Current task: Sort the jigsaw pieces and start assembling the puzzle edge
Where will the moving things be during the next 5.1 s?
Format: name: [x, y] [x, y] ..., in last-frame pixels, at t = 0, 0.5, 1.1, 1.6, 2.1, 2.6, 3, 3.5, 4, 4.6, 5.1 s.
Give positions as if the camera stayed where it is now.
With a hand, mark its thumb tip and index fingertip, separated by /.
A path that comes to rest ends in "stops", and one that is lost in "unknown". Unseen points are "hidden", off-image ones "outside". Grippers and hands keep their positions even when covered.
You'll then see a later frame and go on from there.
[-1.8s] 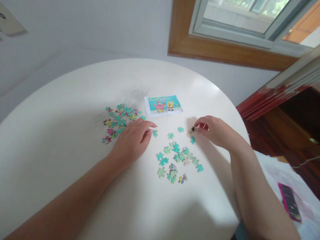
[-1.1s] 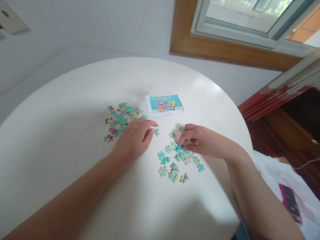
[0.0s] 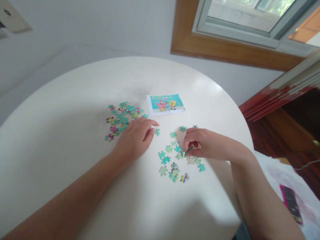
light green jigsaw piece: [169, 149] [169, 149] [169, 149] [169, 149] [169, 149] [169, 149] [169, 149] [169, 149] [169, 149] [163, 143] [166, 141]
teal jigsaw piece: [186, 150] [186, 139] [186, 138] [187, 136] [187, 136] [187, 136] [187, 136] hidden hidden hidden hidden
right hand: [191, 154]/[186, 155] [190, 139]/[188, 141] [193, 141]/[186, 144] [200, 148]/[188, 148] [196, 145]/[188, 145] [194, 146]/[188, 147] [195, 146]/[189, 147] [179, 148]/[172, 144] [173, 149]/[166, 148] [166, 145]/[163, 139] [170, 143]/[168, 141]

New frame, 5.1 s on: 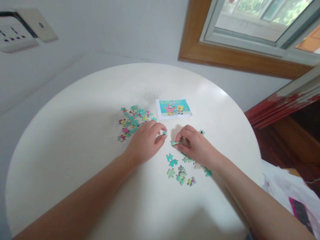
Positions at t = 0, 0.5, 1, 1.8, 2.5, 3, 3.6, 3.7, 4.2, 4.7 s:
light green jigsaw piece: [174, 143] [182, 131] [182, 128] [168, 134] stops
right hand: [178, 146]/[176, 143] [184, 129]/[181, 127] [184, 126]/[186, 130] [175, 132]/[172, 133] [177, 127]/[175, 129] [187, 130]/[180, 130] [189, 128]/[183, 128] [189, 127]/[183, 128] [187, 130]/[180, 129] [177, 137]/[173, 130]

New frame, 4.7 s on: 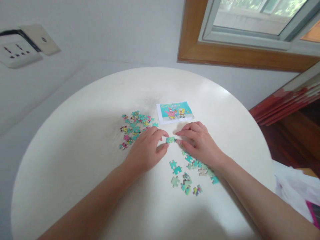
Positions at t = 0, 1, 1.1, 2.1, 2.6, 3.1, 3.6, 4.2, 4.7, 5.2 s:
light green jigsaw piece: [172, 139] [172, 141] [172, 141] [172, 139] [188, 133] stops
green and teal edge jigsaw piece: [183, 143] [183, 143] [183, 143] [183, 143] [183, 143] [183, 144] [179, 139] [175, 140] [174, 140] [172, 140]
right hand: [180, 142]/[175, 135] [178, 144]/[174, 140] [178, 143]/[174, 142] [176, 141]/[173, 140] [191, 131]/[188, 132] [186, 146]/[182, 143] [178, 143]/[177, 136] [179, 142]/[176, 138] [178, 144]/[173, 138] [180, 144]/[173, 144]

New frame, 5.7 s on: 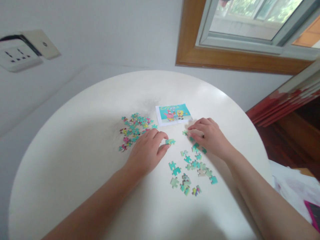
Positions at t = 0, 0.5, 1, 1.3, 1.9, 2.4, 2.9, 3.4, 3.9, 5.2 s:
light green jigsaw piece: [186, 133] [184, 134] [182, 136] [182, 137] [183, 135] [188, 130] [196, 130] [199, 130] stops
right hand: [192, 133]/[189, 131] [188, 136]/[184, 134] [188, 138]/[183, 135] [187, 138]/[184, 137] [189, 137]/[180, 133] [192, 132]/[183, 128] [200, 131]/[193, 129] [202, 129]/[196, 127] [200, 137]/[192, 137] [196, 149]/[189, 151]

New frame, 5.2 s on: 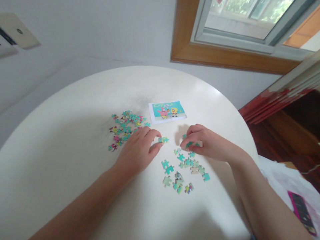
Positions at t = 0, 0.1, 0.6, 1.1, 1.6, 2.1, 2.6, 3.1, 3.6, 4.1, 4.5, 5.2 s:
pale green patterned jigsaw piece: [177, 151] [177, 151] [179, 141] [179, 140] [178, 141] [178, 140] [179, 137] stops
right hand: [189, 147]/[182, 150] [186, 150]/[180, 151] [181, 145]/[182, 146] [185, 142]/[184, 138] [184, 142]/[180, 139] [184, 141]/[179, 140] [191, 136]/[185, 136] [199, 154]/[194, 155] [196, 154]/[187, 160] [193, 154]/[187, 157] [194, 154]/[187, 159] [185, 172]/[173, 175]

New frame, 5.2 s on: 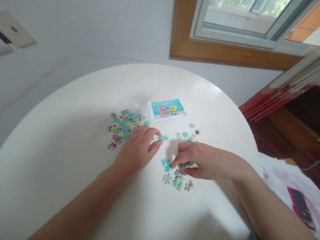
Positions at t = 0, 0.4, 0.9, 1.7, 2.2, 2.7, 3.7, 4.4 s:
light green jigsaw piece: [191, 125] [191, 125] [191, 125] [191, 125] [191, 127] [195, 129] [190, 126] [183, 129]
right hand: [184, 170]/[172, 173] [187, 161]/[175, 166] [205, 133]/[199, 135] [194, 127]/[191, 125] [193, 129]/[192, 127] [200, 129]/[198, 128] [195, 126]/[193, 125] [187, 128]/[183, 128]

